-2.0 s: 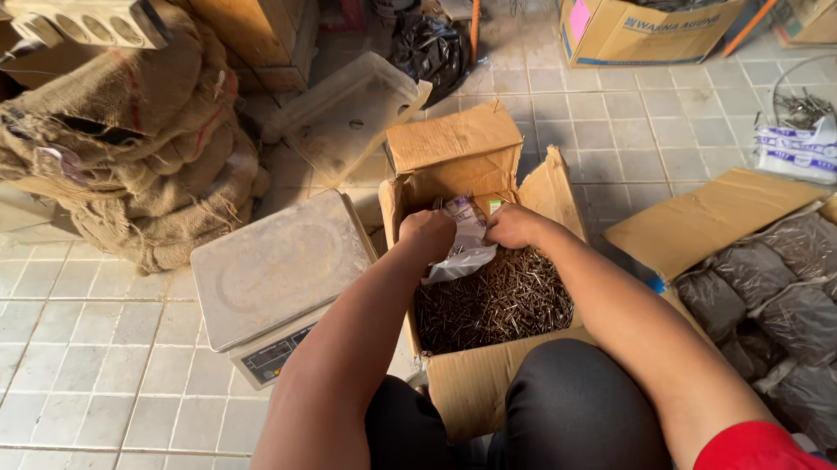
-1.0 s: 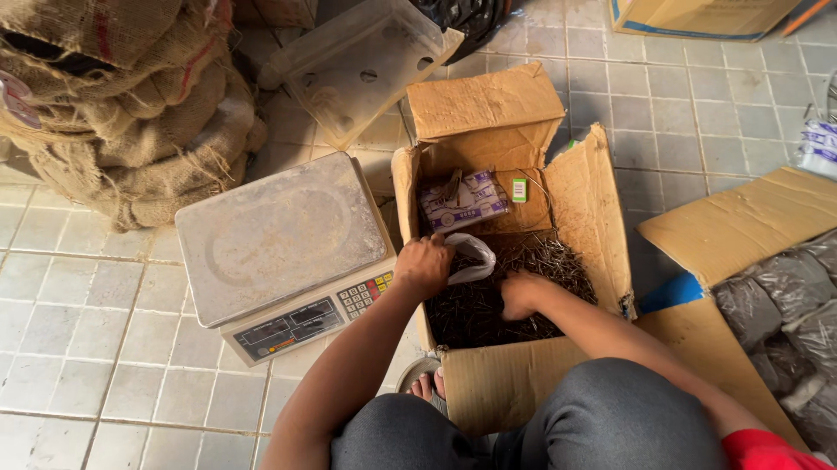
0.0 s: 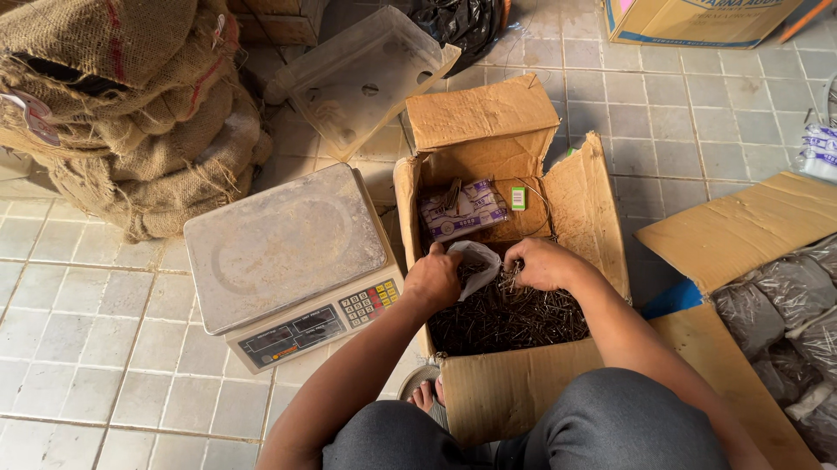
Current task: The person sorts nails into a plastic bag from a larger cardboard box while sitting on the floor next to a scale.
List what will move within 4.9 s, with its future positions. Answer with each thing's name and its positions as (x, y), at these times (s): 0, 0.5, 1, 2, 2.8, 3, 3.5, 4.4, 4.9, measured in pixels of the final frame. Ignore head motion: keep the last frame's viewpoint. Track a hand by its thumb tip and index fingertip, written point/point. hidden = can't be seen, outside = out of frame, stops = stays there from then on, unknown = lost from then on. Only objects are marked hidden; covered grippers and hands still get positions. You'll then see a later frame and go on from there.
handful of nails: (509, 275) (475, 264) (466, 265) hidden hidden hidden hidden hidden hidden
right hand: (520, 290)/(511, 284) (480, 273)/(480, 266) (469, 288)/(456, 264) (479, 331)/(472, 318) (490, 334)/(486, 321) (503, 324)/(492, 303) (514, 311)/(499, 301) (479, 282)/(484, 273) (494, 267)/(495, 274)

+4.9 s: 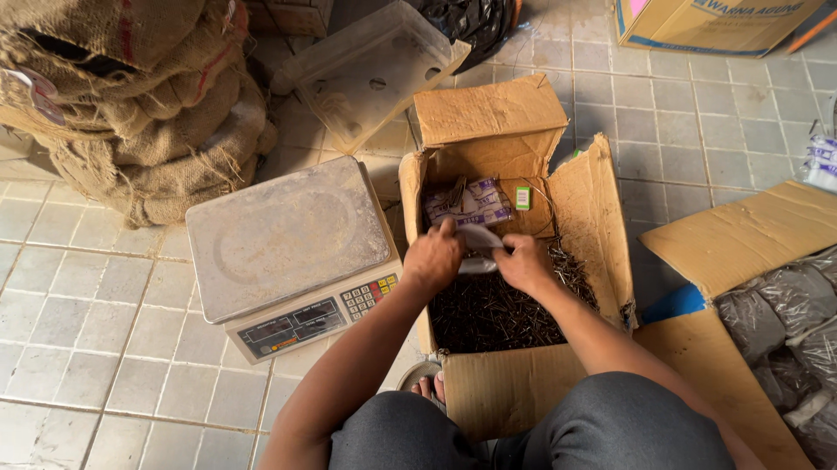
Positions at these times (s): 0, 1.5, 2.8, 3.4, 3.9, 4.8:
handful of nails: hidden hidden (514, 266) (476, 259) hidden hidden
left hand: (449, 264)/(452, 263) (446, 262)/(446, 261) (454, 276)/(465, 255) (460, 279)/(465, 256) (465, 276)/(465, 249) (444, 247)/(457, 233)
right hand: (498, 264)/(499, 271) (488, 323)/(485, 318) (521, 272)/(517, 257) (468, 253)/(470, 246) (474, 261)/(462, 246) (489, 253)/(496, 250)

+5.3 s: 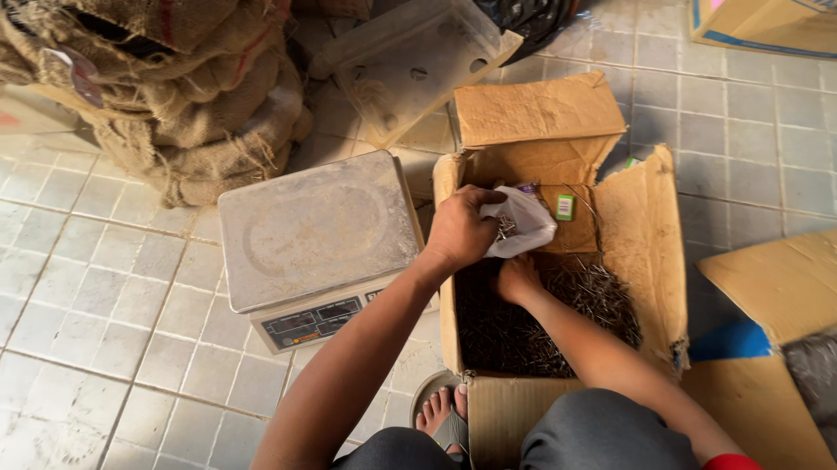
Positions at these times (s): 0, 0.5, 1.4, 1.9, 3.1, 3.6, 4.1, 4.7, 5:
small clear plastic bag: (522, 222) (523, 216) (528, 231) (546, 258) (522, 277) (511, 270) (511, 275) (523, 265) (511, 254)
handful of nails: hidden hidden hidden (529, 325) (536, 267) (516, 266) (508, 264) hidden hidden
left hand: (489, 227)/(508, 204) (491, 223)/(507, 198) (499, 234)/(518, 213) (524, 264)/(538, 244) (507, 291)/(516, 272) (508, 286)/(512, 263) (503, 287)/(509, 266) (494, 278)/(507, 266) (483, 265)/(497, 252)
right hand: (502, 285)/(511, 265) (460, 281)/(463, 264) (473, 300)/(458, 291) (534, 343)/(513, 320) (549, 266)/(542, 248) (522, 262)/(516, 255) (530, 276)/(517, 273) (541, 276)/(548, 269) (533, 272)/(538, 261)

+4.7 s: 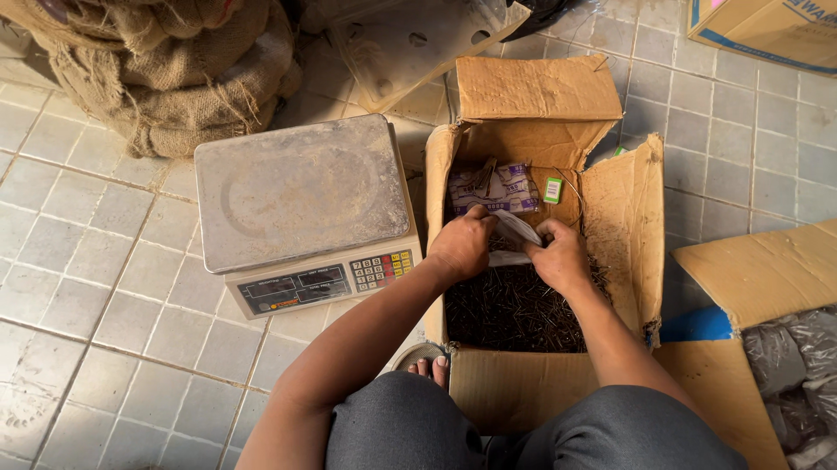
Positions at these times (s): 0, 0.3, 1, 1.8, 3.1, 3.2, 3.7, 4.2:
handful of nails: hidden hidden hidden hidden (503, 294) (505, 297) (550, 280) (540, 286)
left hand: (481, 250)/(494, 239) (471, 237)/(485, 225) (470, 241)/(484, 226) (476, 242)/(488, 230) (470, 243)/(482, 226) stops
right hand: (526, 251)/(533, 245) (520, 246)/(525, 236) (468, 303)/(482, 279) (464, 296)/(469, 295) (494, 316)/(491, 300) (499, 318)/(497, 302) (555, 294)/(550, 282) (532, 313)/(529, 294)

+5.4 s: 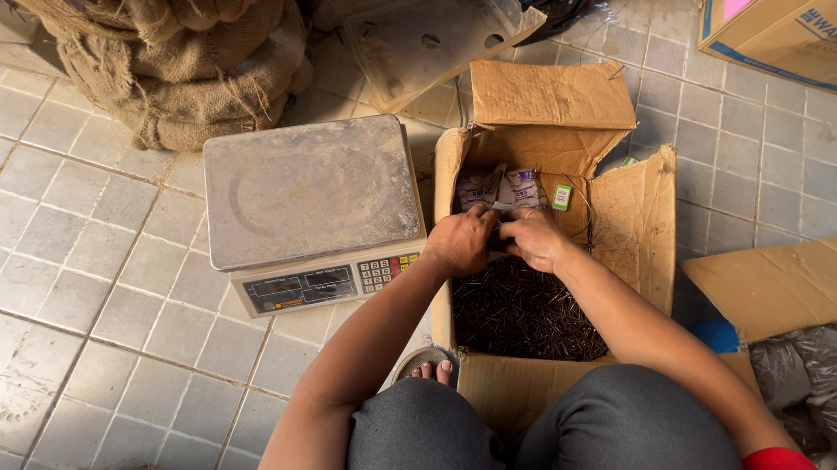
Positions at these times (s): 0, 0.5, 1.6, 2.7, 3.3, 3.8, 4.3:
small clear plastic bag: (498, 231) (508, 225) (506, 222) (507, 223) (515, 223) (517, 225) (508, 229)
handful of nails: hidden hidden hidden hidden (545, 293) (563, 273) (519, 224)
left hand: (481, 254)/(493, 229) (479, 240)/(492, 218) (474, 231)/(489, 208) (479, 238)/(494, 224) (489, 247)/(494, 228) (487, 251)/(500, 228) (485, 254)/(494, 231)
right hand: (490, 243)/(491, 220) (524, 247)/(520, 246) (451, 313)/(451, 295) (492, 317)/(493, 309) (542, 309)/(533, 292) (569, 289)/(562, 269) (525, 236)/(522, 217)

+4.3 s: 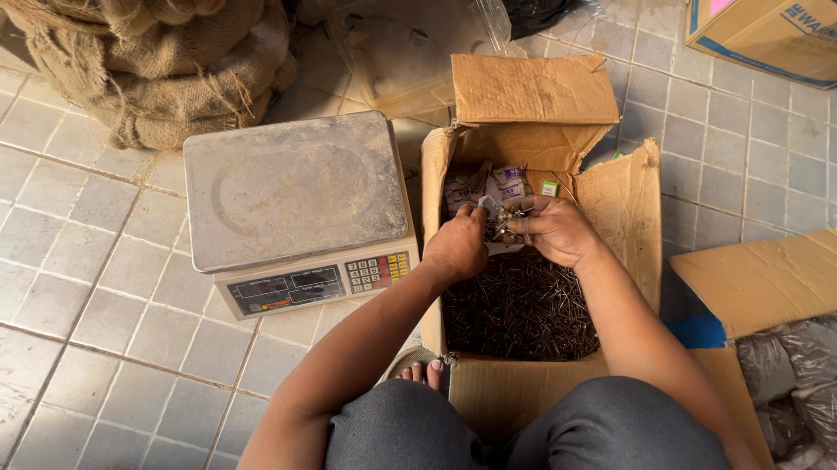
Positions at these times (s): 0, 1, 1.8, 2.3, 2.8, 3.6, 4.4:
right hand: (513, 234)/(510, 215) (516, 230)/(513, 235) (494, 328)/(491, 312) (505, 327)/(505, 330) (515, 318)/(513, 310) (533, 302)/(530, 285) (523, 314)/(518, 298)

